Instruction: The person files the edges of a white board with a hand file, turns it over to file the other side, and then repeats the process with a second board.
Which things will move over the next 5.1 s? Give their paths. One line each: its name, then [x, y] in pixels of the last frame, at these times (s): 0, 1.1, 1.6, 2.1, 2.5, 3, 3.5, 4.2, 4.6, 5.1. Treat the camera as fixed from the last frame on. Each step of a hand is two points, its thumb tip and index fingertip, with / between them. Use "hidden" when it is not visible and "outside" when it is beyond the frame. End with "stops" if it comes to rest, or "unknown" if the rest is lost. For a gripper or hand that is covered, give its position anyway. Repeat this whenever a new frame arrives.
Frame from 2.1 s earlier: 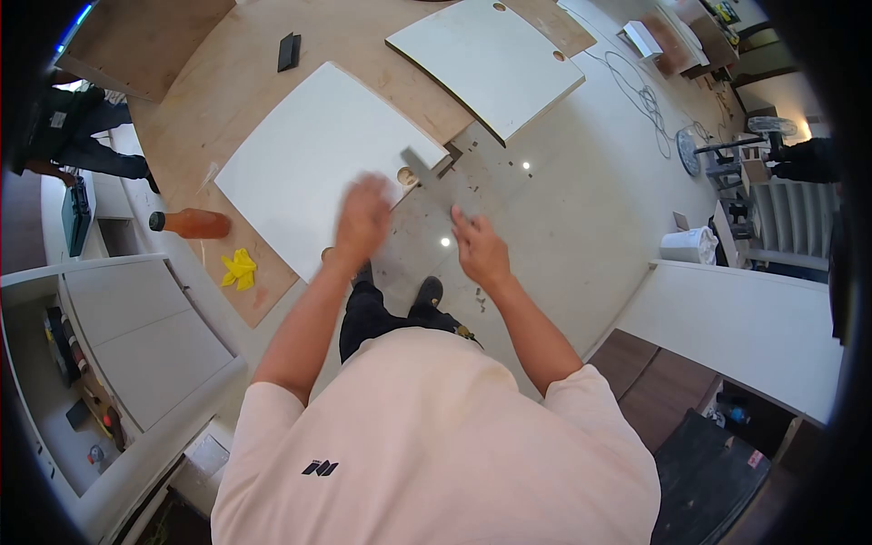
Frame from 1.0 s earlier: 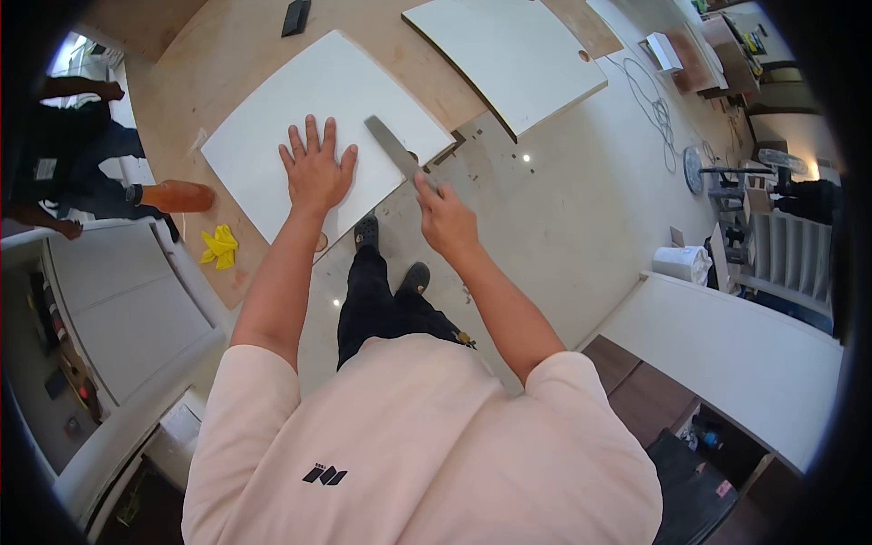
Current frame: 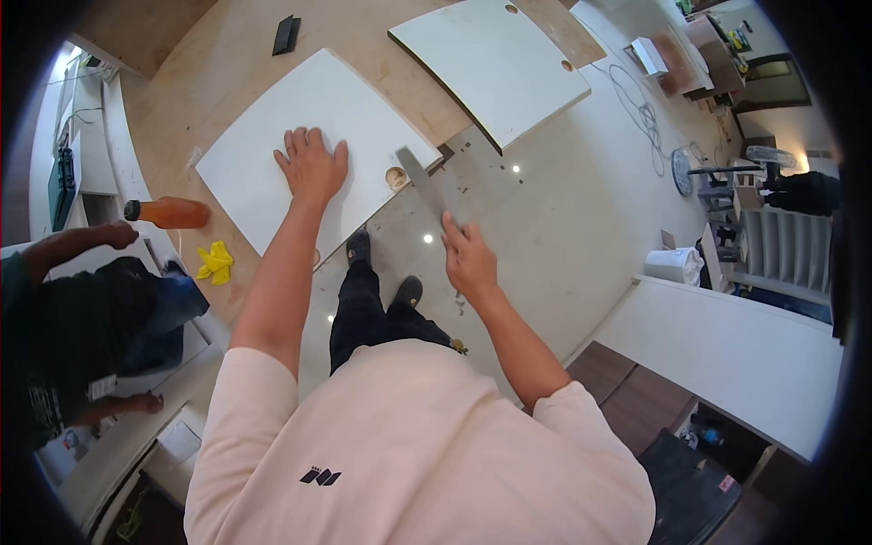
flat metal hand file: [428, 189] [418, 142] [425, 145] [433, 191] [423, 192] [403, 156] [402, 167] [397, 157] [399, 160] [412, 193]
right hand: [443, 241]/[442, 216] [437, 193]/[434, 170] [450, 186]/[445, 164] [449, 230]/[446, 207] [439, 233]/[436, 212] [422, 205]/[418, 182] [419, 212]/[415, 187] [413, 205]/[412, 181] [419, 202]/[417, 178] [427, 236]/[424, 213]

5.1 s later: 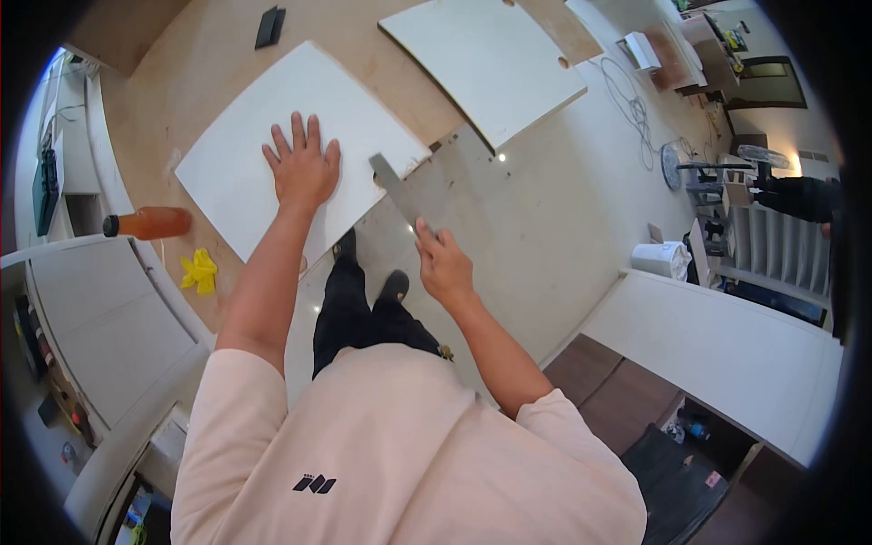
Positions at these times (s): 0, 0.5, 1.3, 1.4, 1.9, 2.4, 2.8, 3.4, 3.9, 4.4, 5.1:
flat metal hand file: [402, 198] [401, 147] [440, 190] [435, 190] [441, 202] [407, 170] [410, 156] [418, 152] [418, 146] [424, 175] [418, 175]
left hand: [332, 145]/[310, 118] [332, 146]/[310, 118] [393, 186]/[391, 185] [393, 185]/[391, 184] [363, 110]/[354, 85] unknown
right hand: [417, 241]/[414, 218] [414, 196]/[414, 172] [447, 243]/[451, 218] [444, 245]/[449, 221] [449, 255]/[453, 230] [422, 215]/[421, 191] [424, 201]/[421, 176] [434, 202]/[431, 177] [438, 187]/[434, 164] [442, 218]/[438, 196] [438, 212]/[435, 190]

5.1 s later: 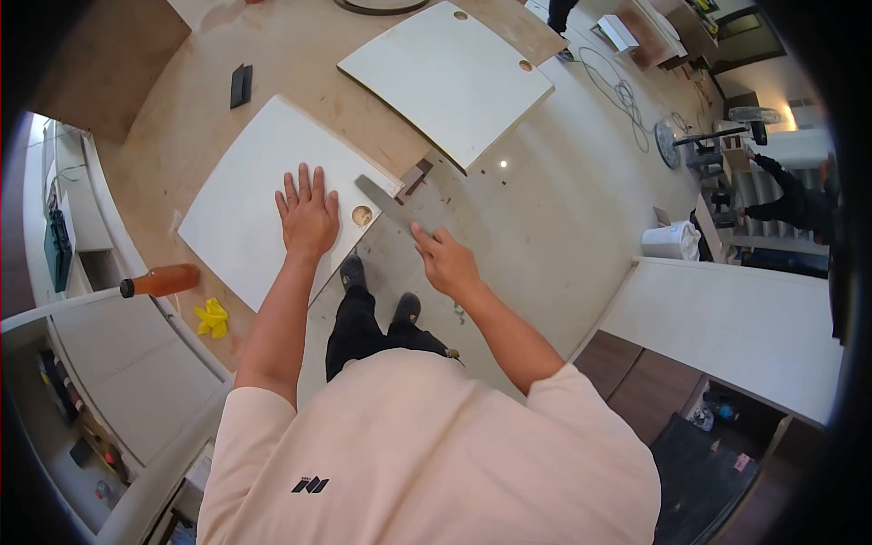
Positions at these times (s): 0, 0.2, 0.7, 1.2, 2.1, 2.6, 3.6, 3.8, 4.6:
flat metal hand file: [392, 208] [379, 171] [386, 191] [393, 206] [379, 177] [451, 181] [522, 282] [510, 275] [450, 263]
right hand: [416, 240]/[410, 220] [406, 214]/[400, 192] [414, 230]/[406, 210] [422, 245]/[414, 225] [403, 223]/[397, 199] [455, 231]/[459, 209] [513, 317]/[522, 301] [504, 311]/[512, 294] [462, 306]/[466, 284]

